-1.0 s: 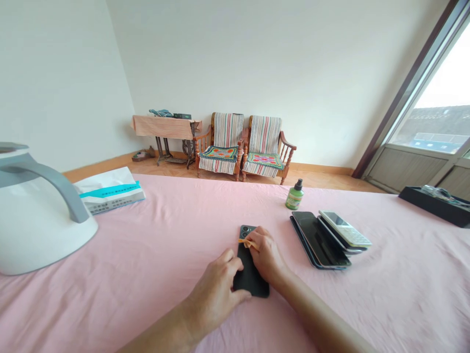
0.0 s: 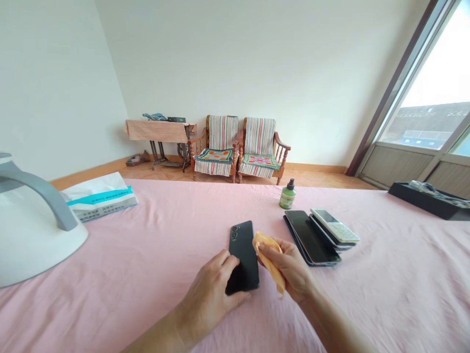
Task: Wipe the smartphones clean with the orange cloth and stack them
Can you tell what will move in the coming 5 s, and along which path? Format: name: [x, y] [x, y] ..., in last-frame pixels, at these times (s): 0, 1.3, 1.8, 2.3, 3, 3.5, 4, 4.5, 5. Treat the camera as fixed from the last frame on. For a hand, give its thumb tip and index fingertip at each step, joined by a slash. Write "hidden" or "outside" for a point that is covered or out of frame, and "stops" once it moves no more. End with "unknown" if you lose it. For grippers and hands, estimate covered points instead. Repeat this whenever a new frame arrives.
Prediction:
orange cloth: [270, 261] [264, 254] [332, 317] [342, 316] [345, 318] [353, 310] [353, 310] [368, 297] [347, 291]
black dual-camera smartphone: [243, 257] [239, 249] [270, 245] [306, 236] [314, 237] stops
left hand: [245, 293]/[244, 274] [235, 257]/[227, 266] [263, 251]/[257, 259] [304, 244]/[305, 247] [304, 263]/[299, 258] unknown
right hand: [258, 245]/[257, 250] [258, 255]/[252, 260] [315, 289]/[309, 291] [330, 287]/[321, 286] [332, 287]/[321, 286] [346, 280]/[334, 278] [345, 280]/[332, 279] [359, 271]/[344, 266] [338, 266]/[336, 253]

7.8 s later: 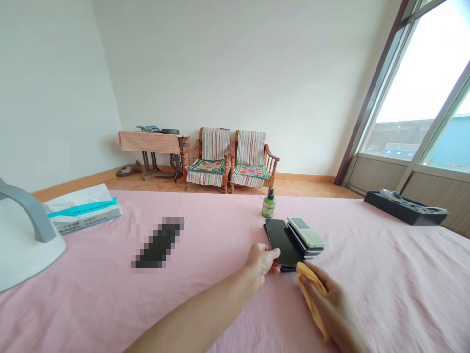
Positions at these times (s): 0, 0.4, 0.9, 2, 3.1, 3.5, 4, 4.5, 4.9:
black smartphone with worn edge: [283, 243] [238, 241] [156, 242] [156, 243] [155, 247] [155, 247] [155, 247] hidden hidden
blue-edged smartphone: hidden [283, 247] [283, 247] [283, 247] [271, 246] [267, 246] [163, 231] [159, 239] [157, 239]
left hand: [280, 248]/[279, 248] [232, 246]/[233, 248] [149, 246]/[151, 247] [151, 253]/[147, 245] unknown
right hand: [303, 275]/[301, 265] [300, 277]/[300, 270] [301, 281]/[301, 272] [300, 279]/[300, 271] [302, 274]/[298, 266] [300, 278]/[298, 272] stops

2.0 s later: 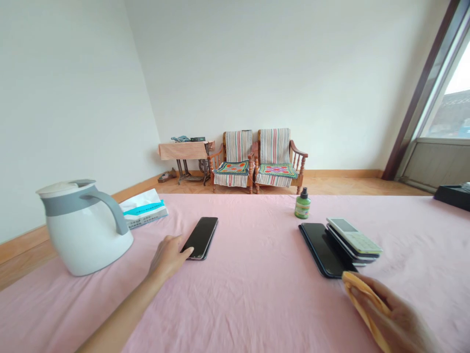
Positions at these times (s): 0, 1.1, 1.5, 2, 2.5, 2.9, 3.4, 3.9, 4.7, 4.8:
blue-edged smartphone: [325, 249] [310, 247] [305, 246] [203, 227] [200, 234] stops
right hand: [349, 285]/[347, 277] [351, 280]/[345, 270] [350, 284]/[345, 277] [347, 287]/[345, 278] [346, 288]/[344, 280] [348, 287]/[344, 280] [348, 284]/[346, 275] [345, 275]/[345, 265] stops

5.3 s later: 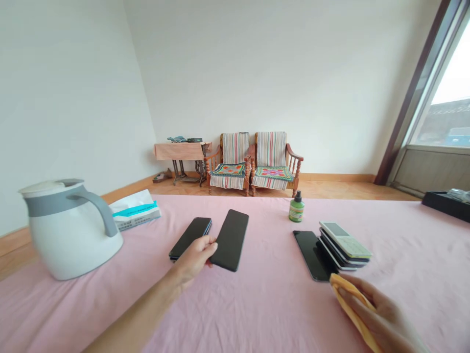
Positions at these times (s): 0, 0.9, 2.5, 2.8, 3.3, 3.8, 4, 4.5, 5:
orange cloth: [352, 306] [352, 304] [354, 306] [357, 314] [352, 304] [351, 302] [351, 303] [352, 305] [380, 314]
black rounded smartphone: [230, 239] [190, 237] [194, 241] [194, 241] [194, 241] hidden hidden hidden hidden
slim black smartphone: [314, 255] [314, 255] [318, 248] [311, 252] [196, 227] [189, 232] stops
left hand: [223, 244]/[221, 248] [181, 239]/[182, 240] [313, 249]/[311, 250] [303, 251]/[300, 250] [192, 231]/[194, 233] [180, 236]/[181, 236] [179, 237]/[179, 236] [185, 236]/[184, 230] [279, 281]/[280, 273]
right hand: [339, 286]/[336, 279] [339, 284]/[336, 281] [335, 280]/[330, 273] [339, 281]/[338, 273] [338, 286]/[335, 277] [338, 284]/[334, 279] [339, 284]/[334, 279] [339, 287]/[335, 278] [359, 281]/[360, 278]

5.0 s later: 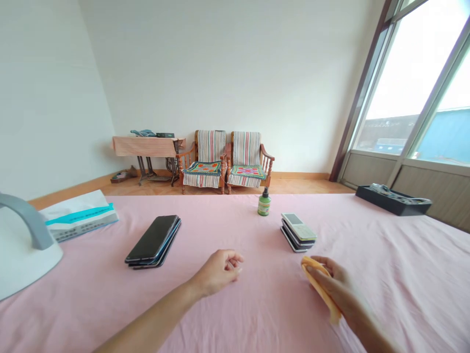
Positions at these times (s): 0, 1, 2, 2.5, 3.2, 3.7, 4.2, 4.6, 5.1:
orange cloth: [319, 284] [307, 266] [310, 268] [312, 270] stops
white keypad phone: [299, 227] [298, 226] [297, 226] [254, 232] [192, 241] [196, 237] stops
slim black keypad phone: hidden hidden hidden [297, 231] [297, 231] [297, 231] [292, 227] [251, 232] [193, 240]
left hand: [243, 272]/[244, 264] [295, 224]/[292, 223] [294, 224]/[292, 225] unknown
right hand: [306, 261]/[308, 258] [301, 250]/[300, 234] [302, 250]/[301, 229] [302, 252]/[305, 233] [301, 252]/[305, 236] [303, 252]/[302, 233] [302, 250]/[301, 232] [301, 252]/[304, 235] [299, 253]/[304, 236]

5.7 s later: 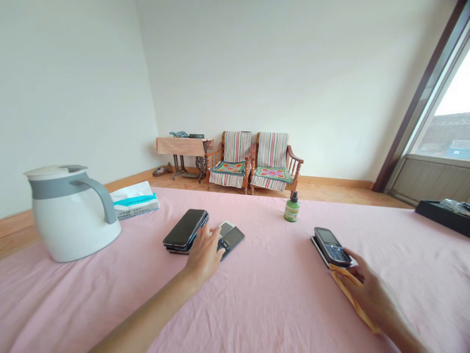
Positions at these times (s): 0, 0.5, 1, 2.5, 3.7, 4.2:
orange cloth: [351, 295] [350, 294] [350, 295] [252, 288] [235, 287] [205, 283]
slim black keypad phone: [229, 242] [223, 230] [222, 231] [215, 233] stops
black and silver keypad phone: [332, 246] [332, 246] [332, 246] [332, 246] [293, 244] [230, 226]
left hand: [222, 251]/[222, 235] [226, 238]/[222, 230] [225, 239]/[222, 230] [253, 271]/[247, 277] [231, 272]/[226, 277] [204, 268]/[198, 274]
right hand: [334, 269]/[341, 250] [334, 269]/[341, 251] [335, 269]/[341, 251] [286, 259]/[284, 263] [296, 253]/[299, 237] [232, 232]/[232, 233]

